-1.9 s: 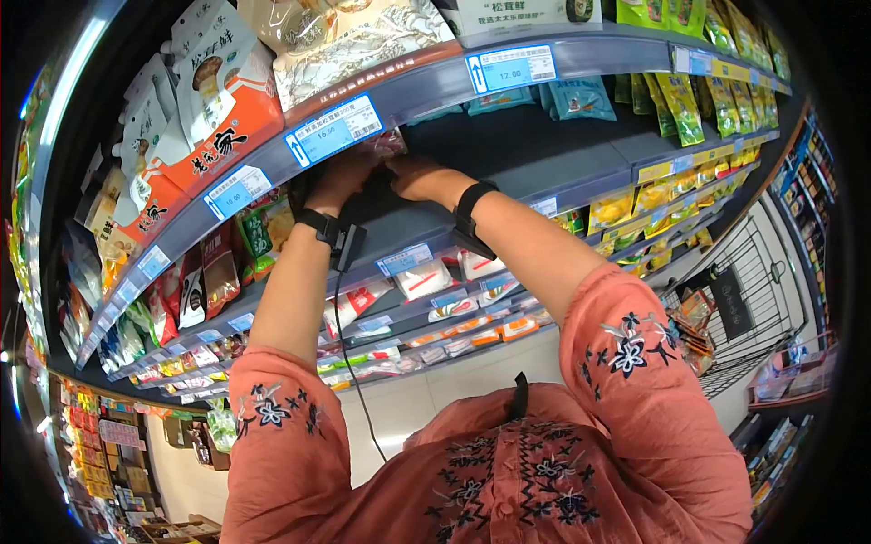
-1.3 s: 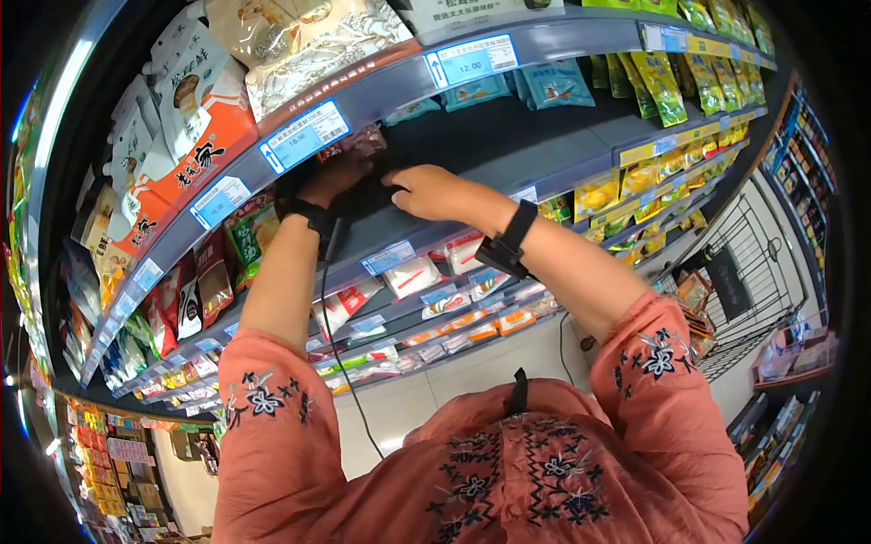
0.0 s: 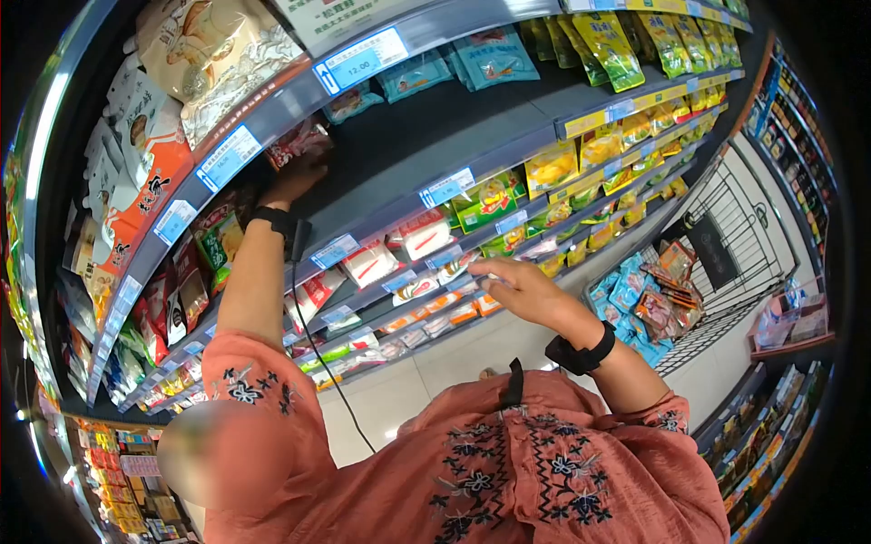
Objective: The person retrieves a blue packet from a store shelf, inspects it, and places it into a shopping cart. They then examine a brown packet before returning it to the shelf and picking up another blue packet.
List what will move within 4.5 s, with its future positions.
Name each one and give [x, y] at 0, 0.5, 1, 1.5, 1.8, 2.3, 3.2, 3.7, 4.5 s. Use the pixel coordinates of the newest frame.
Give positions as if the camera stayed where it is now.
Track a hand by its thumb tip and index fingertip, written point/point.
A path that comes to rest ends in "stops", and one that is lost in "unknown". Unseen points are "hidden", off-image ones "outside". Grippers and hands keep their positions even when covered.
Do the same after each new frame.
brown and red seasoning packet: [657, 314] [657, 314] [657, 314] [657, 306] [656, 307] [659, 304] [674, 260] [403, 234] [295, 169]
left hand: [325, 169]/[325, 152] [492, 260]/[493, 245] [584, 315]/[576, 311] [601, 325]/[590, 325] [606, 327]/[594, 328] [607, 326]/[595, 328] [649, 272]/[645, 277] [373, 249]/[380, 239] [267, 166]/[267, 164]
right hand: [487, 284]/[474, 268] [580, 317]/[575, 310] [653, 326]/[647, 326] [647, 316]/[642, 317] [646, 316]/[641, 317] [652, 315]/[647, 314] [713, 295]/[694, 262] [496, 225]/[480, 224] [311, 164]/[313, 157]

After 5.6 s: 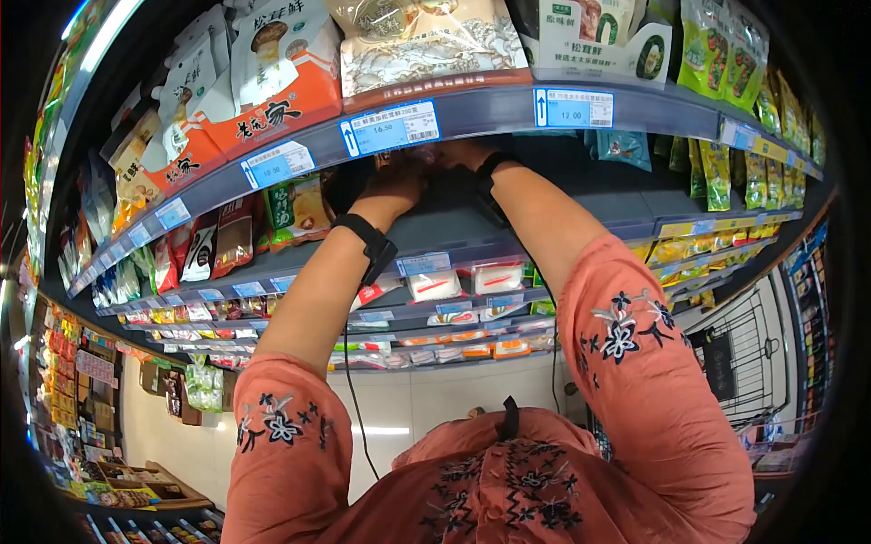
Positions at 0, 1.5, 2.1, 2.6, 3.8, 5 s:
left hand: [423, 183]/[432, 165] [358, 168]/[348, 148] [346, 188]/[355, 175] [344, 179]/[345, 166] [608, 416]/[607, 404] [597, 426]/[583, 418]
right hand: [423, 141]/[425, 136] [429, 157]/[420, 144] [438, 170]/[433, 154] [503, 194]/[492, 174] [640, 433]/[633, 435] [611, 417]/[609, 418]

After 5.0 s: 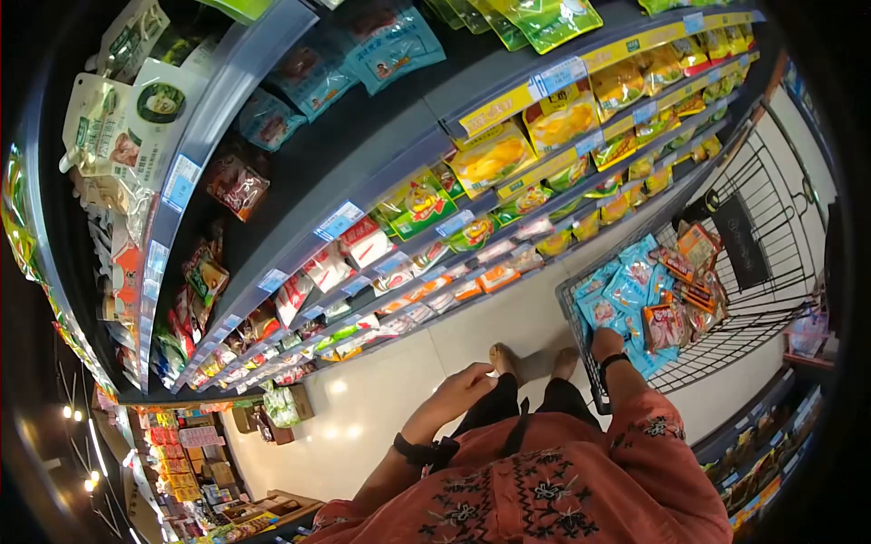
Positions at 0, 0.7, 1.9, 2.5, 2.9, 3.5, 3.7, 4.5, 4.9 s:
light blue seasoning packet: hidden hidden [374, 287] [313, 247] [280, 161] [300, 112] [311, 105] [322, 91] [315, 82]
left hand: [494, 382]/[491, 370] [494, 383]/[491, 373] [376, 296]/[429, 275] [333, 289]/[358, 255] [290, 193]/[306, 182] [284, 115]/[283, 115] [290, 106]/[294, 101] [338, 113]/[341, 100] [333, 153]/[344, 135]
right hand: [596, 338]/[598, 339] [599, 325]/[602, 324] [417, 359]/[417, 340] [363, 249]/[366, 233] [312, 151]/[323, 140] [336, 84]/[346, 66] [379, 103]/[384, 87] [470, 239]/[471, 223] [589, 319]/[588, 311]

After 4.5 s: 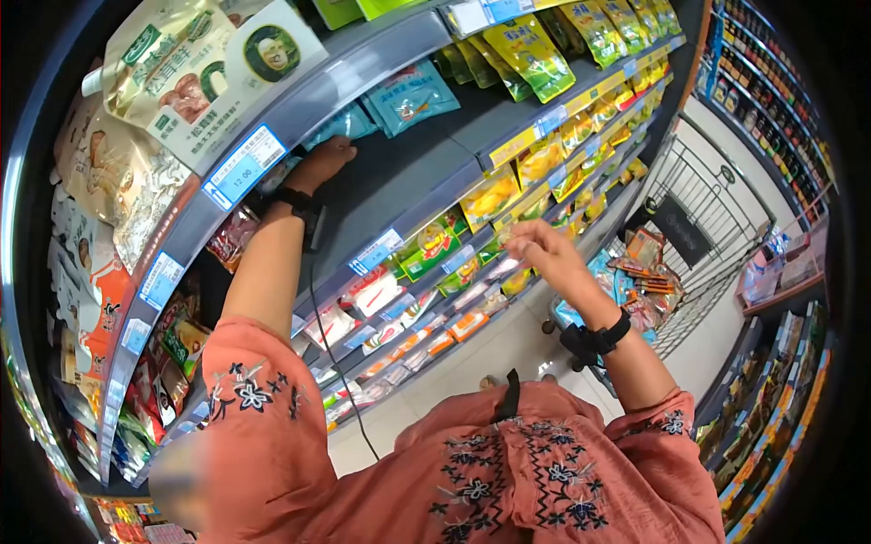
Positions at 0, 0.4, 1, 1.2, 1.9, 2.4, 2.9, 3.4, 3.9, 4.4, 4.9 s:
brown and red seasoning packet: [645, 313] [645, 313] [646, 311] [639, 311] [640, 304] [639, 303] [638, 302] [663, 273] [613, 235] [415, 247] [228, 266]
left hand: [356, 151]/[352, 142] [412, 167]/[403, 157] [592, 339]/[581, 334] [590, 347]/[580, 344] [581, 357]/[574, 357] [574, 364]/[567, 367] [576, 363]/[569, 364] [593, 333]/[584, 331] [597, 266]/[586, 251] [423, 280]/[419, 269] [218, 279]/[215, 277]
right hand: [521, 244]/[514, 234] [603, 301]/[598, 298] [653, 293]/[651, 300] [637, 318]/[636, 324] [636, 316]/[631, 320] [634, 311]/[630, 313] [634, 307]/[631, 309] [680, 282]/[672, 279] [657, 252]/[648, 246] [504, 246]/[501, 243] [304, 262]/[291, 246]

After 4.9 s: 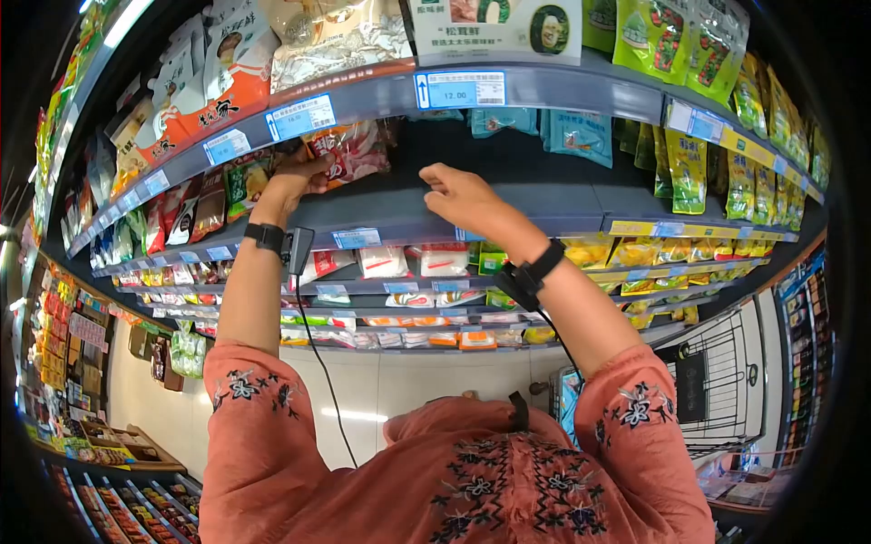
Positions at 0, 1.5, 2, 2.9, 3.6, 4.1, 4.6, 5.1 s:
brown and red seasoning packet: [348, 151] [363, 140] [361, 143] [355, 130] [363, 130] stops
left hand: [331, 155]/[327, 152] [368, 161]/[367, 153] [345, 145]/[342, 145] [374, 154]/[370, 150] [443, 226]/[442, 204] [528, 394]/[523, 383] [556, 437]/[552, 428] [558, 432]/[553, 427]
right hand: [430, 196]/[423, 175] [385, 179]/[383, 154] [382, 161]/[375, 140] [385, 183]/[387, 161] [479, 254]/[470, 232] [616, 375]/[608, 370] [625, 446]/[619, 444] [640, 439]/[635, 442]

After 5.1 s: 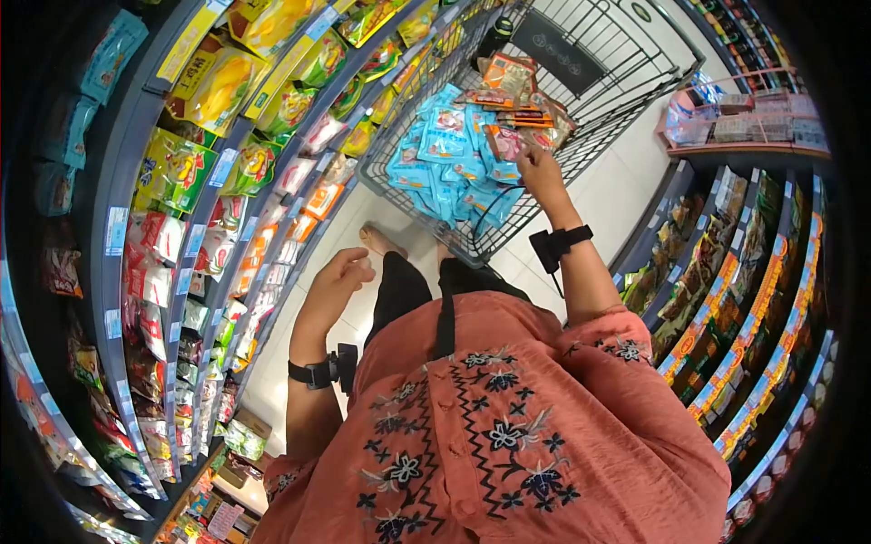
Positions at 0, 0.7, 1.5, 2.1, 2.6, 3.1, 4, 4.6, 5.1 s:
light blue seasoning packet: hidden [487, 196] [487, 168] [399, 175] [376, 187] [368, 208] [159, 211] [103, 235] [54, 235]
left hand: [363, 264]/[366, 255] [346, 267]/[350, 263] [369, 205]/[379, 210] [345, 139]/[392, 137] [348, 161]/[370, 144] [336, 174]/[355, 151] [110, 217]/[138, 179] [101, 269]/[104, 230] [55, 260]/[60, 247]
right hand: [519, 156]/[518, 162] [492, 178]/[494, 173] [503, 155]/[503, 154] [395, 260]/[387, 251] [468, 161]/[465, 145] [381, 158]/[380, 149] [166, 176]/[169, 165] [91, 206]/[98, 198] [52, 206]/[60, 190]

